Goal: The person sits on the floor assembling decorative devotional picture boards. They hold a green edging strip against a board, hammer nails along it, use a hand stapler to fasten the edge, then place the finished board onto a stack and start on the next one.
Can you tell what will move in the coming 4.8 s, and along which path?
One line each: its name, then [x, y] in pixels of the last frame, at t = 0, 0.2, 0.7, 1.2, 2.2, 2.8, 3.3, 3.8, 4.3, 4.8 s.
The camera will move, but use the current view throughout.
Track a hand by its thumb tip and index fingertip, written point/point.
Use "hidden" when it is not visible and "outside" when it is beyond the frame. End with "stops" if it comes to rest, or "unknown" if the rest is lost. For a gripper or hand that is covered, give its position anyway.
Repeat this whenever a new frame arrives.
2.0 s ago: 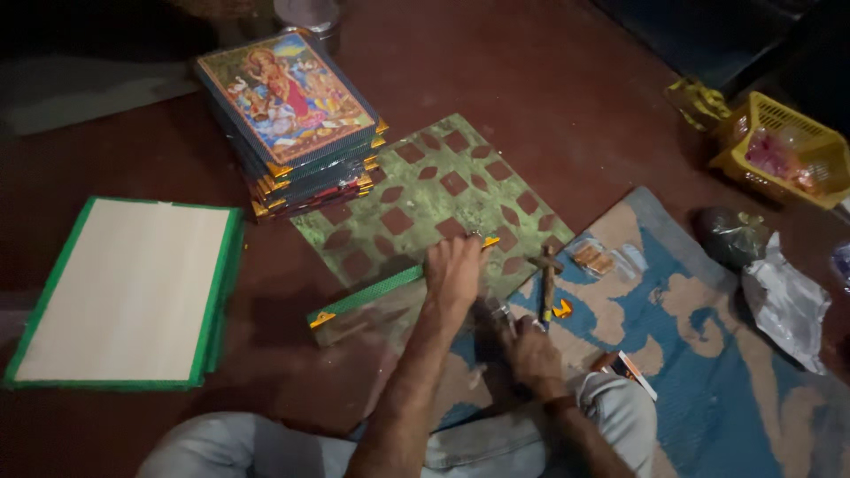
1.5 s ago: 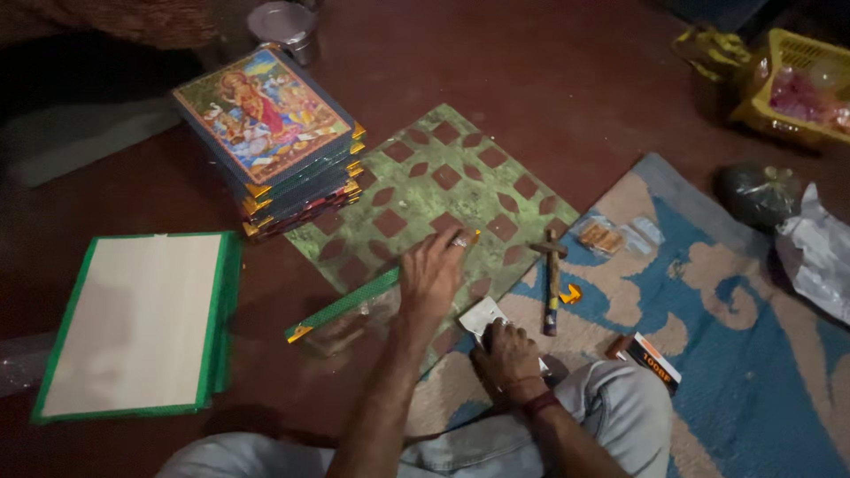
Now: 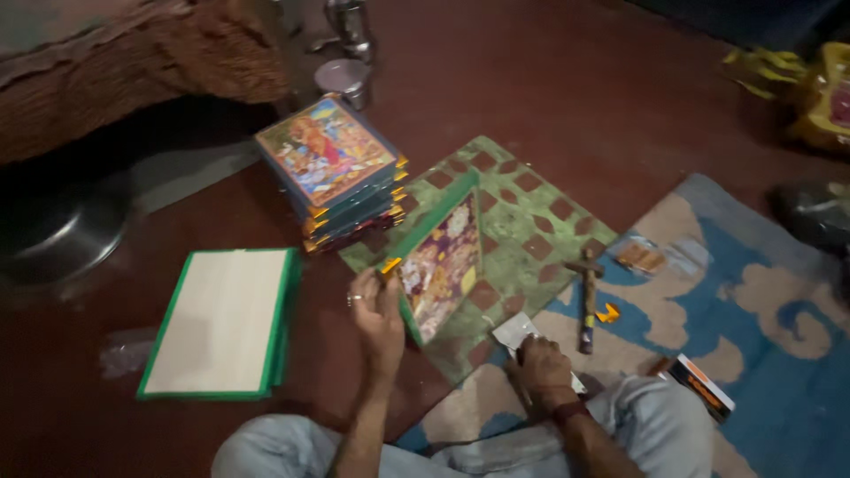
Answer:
green-edged purple picture board: [438, 263] [424, 260] [393, 229] [406, 233] [409, 233] [399, 243] stops
metal staple gun: [525, 343] [518, 339] [502, 330] [503, 330] [503, 331] [533, 327] [517, 356] [503, 355] [457, 310] [438, 309]
left hand: [393, 279]/[377, 264] [392, 286]/[376, 265] [381, 279]/[366, 255] [391, 281]/[380, 267] [395, 279]/[383, 273] [391, 288]/[372, 270] [389, 294]/[374, 272] [392, 293]/[377, 273] [391, 303]/[372, 276] [393, 305]/[374, 278]
right hand: [507, 361]/[526, 350] [496, 360]/[516, 351] [481, 353]/[504, 335] [481, 358]/[502, 336] [481, 370]/[488, 359] [532, 326]/[526, 333] [521, 337]/[528, 343] [489, 346]/[506, 343] [441, 310]/[482, 334] [406, 306]/[449, 322]

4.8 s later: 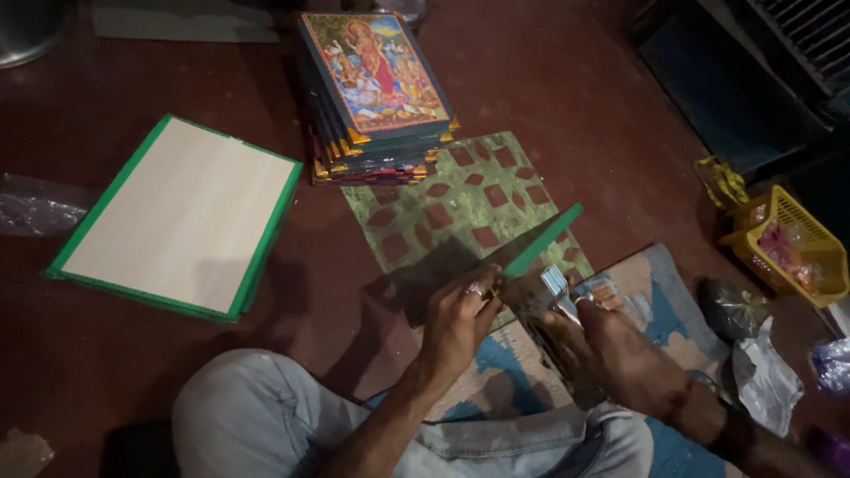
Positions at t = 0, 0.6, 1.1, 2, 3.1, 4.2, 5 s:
green-edged purple picture board: [537, 247] [529, 248] [531, 255] [532, 268] [584, 288] [479, 290] [467, 285]
metal staple gun: [555, 325] [548, 337] [517, 340] [531, 354] [531, 354] [512, 348] [587, 322]
gold corner piece: hidden hidden hidden hidden [596, 265] [572, 258] [568, 248]
left hand: [498, 302]/[494, 269] [495, 293]/[491, 264] [477, 292]/[481, 269] [490, 277]/[487, 255] [586, 288]/[589, 266] [569, 268]/[548, 253] [565, 258]/[547, 252]
right hand: [547, 317]/[572, 344] [561, 334]/[550, 350] [513, 332]/[526, 331] [595, 342]/[595, 342] [603, 270]/[603, 251] [519, 337]/[531, 336] [607, 325]/[592, 341]

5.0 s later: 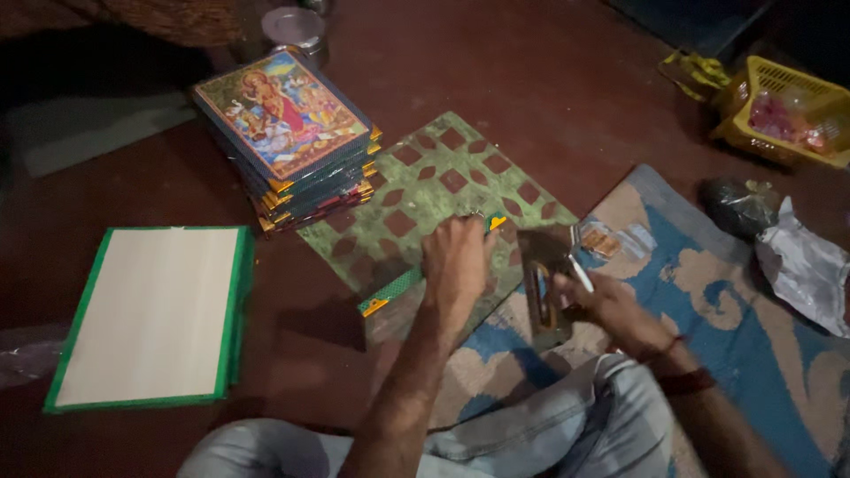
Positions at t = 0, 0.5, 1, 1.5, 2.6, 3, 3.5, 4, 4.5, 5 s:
green-edged purple picture board: [412, 292] [407, 295] [409, 295] [412, 289] [428, 274] [423, 279] [426, 285] [424, 288] stops
metal staple gun: [550, 283] [542, 258] [531, 231] [533, 322] [512, 330] stops
wooden-handled hammer: [561, 279] [561, 279] [561, 279] [561, 279] [561, 279] [562, 264] [542, 219] [545, 212] [547, 214] [533, 223]
gold corner piece: [497, 222] [495, 220] [493, 218] [491, 216] [508, 205] [507, 208] [505, 212] stops
left hand: [497, 233]/[479, 233] [485, 235]/[476, 238] [474, 234]/[472, 234] [491, 227]/[473, 232] [510, 212]/[485, 203] [505, 218]/[483, 221] [507, 225]/[486, 224] stops
right hand: [569, 280]/[565, 298] [534, 243]/[571, 277] [521, 239]/[542, 214] [533, 300]/[533, 320] [533, 294]/[542, 297] [559, 268]/[570, 274] [575, 248]/[558, 232] [573, 244]/[564, 225] [567, 255]/[563, 231] [562, 242]/[552, 233]

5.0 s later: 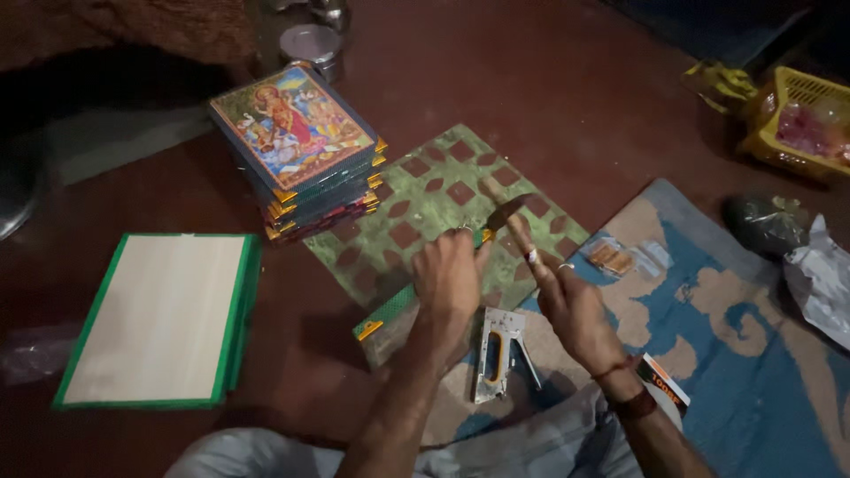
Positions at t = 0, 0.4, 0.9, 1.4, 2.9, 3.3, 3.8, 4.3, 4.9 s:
green-edged purple picture board: [402, 312] [416, 318] [458, 245] [426, 254] [410, 262] [405, 261] [403, 267] [416, 254] [432, 242]
metal staple gun: [498, 353] [498, 353] [504, 358] [484, 363] [449, 337] [438, 321] [492, 350] [491, 340] [500, 343]
wooden-handled hammer: [523, 242] [577, 286] [567, 291] [567, 291] [567, 291] [567, 291] [567, 291] [567, 291] [563, 278]
gold corner piece: [486, 235] [501, 245] [399, 238] [377, 299] hidden hidden [369, 322] [380, 310] [391, 301]
left hand: [488, 246]/[468, 249] [501, 252]/[476, 256] [400, 253]/[394, 237] [381, 308]/[369, 288] [380, 327]/[367, 304] [375, 330]/[362, 304] [379, 324]/[363, 306] [387, 312]/[375, 293] [402, 301]/[387, 284]
right hand: [540, 264]/[534, 254] [577, 277]/[583, 281] [502, 347]/[529, 338] [478, 355]/[488, 351] [429, 353]/[460, 356] [397, 354]/[442, 347] [462, 349]/[491, 357] [471, 349]/[488, 333] [545, 285]/[560, 259]

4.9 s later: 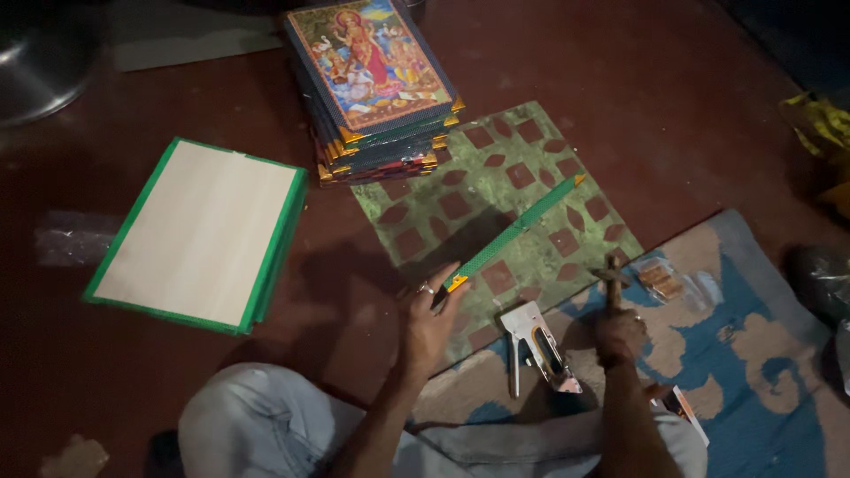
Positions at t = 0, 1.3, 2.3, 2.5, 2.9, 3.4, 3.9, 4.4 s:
green-edged purple picture board: [515, 231] [510, 227] [472, 266] [475, 254] [478, 226] [472, 183] [397, 25] [387, 44]
wooden-handled hammer: [614, 295] [486, 282] [594, 315] stops
gold corner piece: [456, 283] [445, 286] [397, 265] [381, 264] [373, 264] [389, 261] [366, 101] [362, 105]
left hand: [466, 285]/[455, 264] [456, 285]/[442, 266] [405, 266]/[405, 254] [386, 260]/[389, 248] [376, 259]/[398, 239] [396, 263]/[398, 253] [373, 72]/[370, 72] [371, 73]/[374, 79]
right hand: [600, 299]/[621, 276] [501, 323]/[506, 289] [593, 321]/[614, 315] [585, 310]/[583, 314] [505, 324]/[501, 302] [565, 259]/[547, 243] [508, 287]/[489, 302] [498, 288]/[484, 301]

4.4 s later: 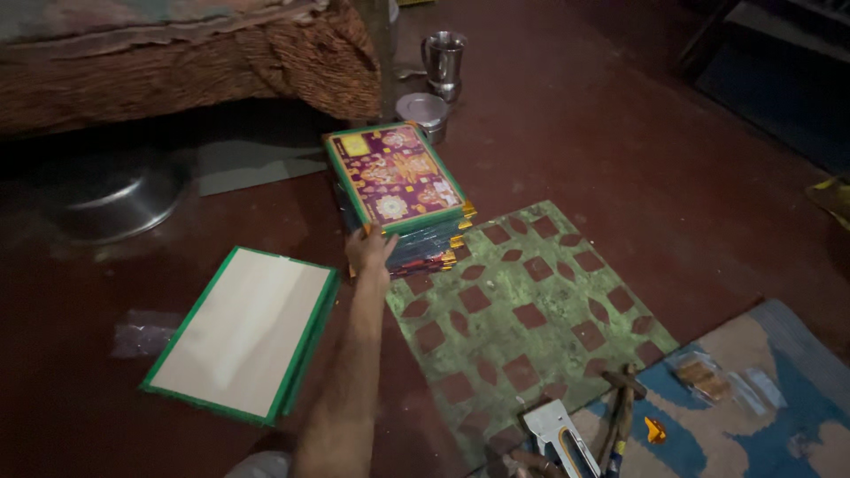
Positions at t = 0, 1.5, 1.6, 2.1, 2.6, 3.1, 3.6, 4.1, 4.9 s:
green-edged goddess picture board with white back: [242, 333] [285, 334] [290, 330] [368, 387] [492, 406] [437, 389] [440, 400] [439, 401] [437, 391]
gold corner piece: hidden hidden hidden hidden hidden outside [674, 463] [708, 468] [583, 456]
left hand: [378, 202]/[382, 207] [203, 415]/[197, 413] [202, 414]/[192, 402] [311, 474]/[281, 413] [379, 411]/[362, 376] [406, 426]/[400, 393] [424, 415]/[420, 384] [434, 415]/[428, 382] [505, 403]/[498, 373]
right hand: [511, 401]/[498, 415] [472, 452]/[471, 446] [476, 457]/[476, 447] outside/[376, 474] outside/[568, 447] [582, 463]/[581, 458] [663, 455]/[669, 452] [688, 450]/[679, 442] [579, 454]/[581, 437]

